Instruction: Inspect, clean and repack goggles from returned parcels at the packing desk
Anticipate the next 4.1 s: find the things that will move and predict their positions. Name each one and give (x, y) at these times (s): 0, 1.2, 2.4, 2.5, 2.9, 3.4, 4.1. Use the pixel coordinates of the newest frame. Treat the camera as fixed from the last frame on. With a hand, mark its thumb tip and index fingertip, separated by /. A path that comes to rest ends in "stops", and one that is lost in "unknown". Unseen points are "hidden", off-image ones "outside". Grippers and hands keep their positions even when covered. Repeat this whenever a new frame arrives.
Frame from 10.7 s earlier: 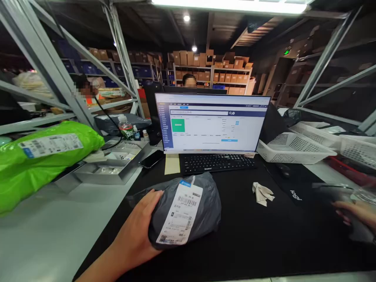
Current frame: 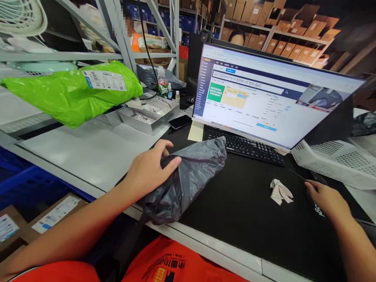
gray plastic mailer bag: (185, 179) (185, 180) (168, 190) (172, 184) (175, 187) (177, 183) (174, 182)
black utility knife: (299, 176) (288, 166) (289, 174) stops
white box with goggles print: hidden hidden (191, 175) (191, 175) (191, 175) (172, 190) (225, 167)
left hand: (178, 158)/(172, 154) (190, 168)/(194, 147) (176, 164)/(183, 153) (178, 191)/(178, 180) (140, 191)/(145, 175) (154, 219)/(142, 180) (154, 207)/(163, 184)
right hand: (305, 183)/(304, 184) (287, 174)/(290, 173) (191, 218)/(194, 213) (182, 221)/(182, 215) (193, 223)/(183, 219) (175, 235)/(167, 230) (219, 191)/(213, 160)

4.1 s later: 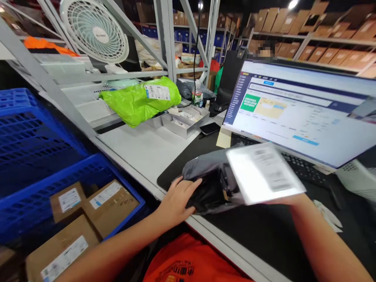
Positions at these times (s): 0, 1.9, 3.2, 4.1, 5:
gray plastic mailer bag: (209, 182) (187, 146) stops
white box with goggles print: (264, 173) (272, 200) (265, 200) (264, 200) (262, 199)
tan piece of tape: hidden (291, 211) (283, 200) (282, 198) (280, 196)
left hand: (191, 201)/(201, 181) (250, 219)/(264, 189) (242, 216)/(255, 183) (239, 215)/(250, 181) (239, 213)/(249, 180)

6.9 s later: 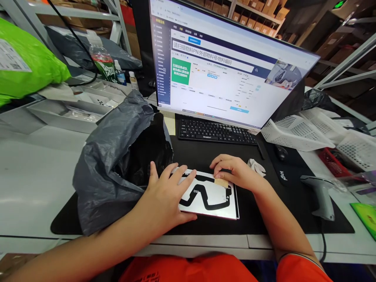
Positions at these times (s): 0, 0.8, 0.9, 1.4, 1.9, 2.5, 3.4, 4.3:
white box with goggles print: (204, 194) (204, 195) (205, 195) (205, 195) (206, 194) (206, 195) (206, 195) (211, 200)
tan piece of tape: (222, 183) (221, 182) (222, 183) (222, 184) (224, 183) (228, 182) (234, 184) (237, 167)
left hand: (190, 210)/(195, 174) (190, 212)/(195, 173) (190, 213)/(195, 173) (189, 214)/(194, 173) (188, 213)/(195, 173) (186, 212)/(194, 174) (188, 213)/(195, 173) (197, 220)/(195, 174)
right hand: (215, 175)/(215, 179) (220, 180)/(214, 174) (218, 180)/(215, 180) (219, 178)/(220, 183) (220, 179)/(224, 184) (231, 181)/(229, 182) (242, 184)/(239, 184) (240, 161)/(240, 164)

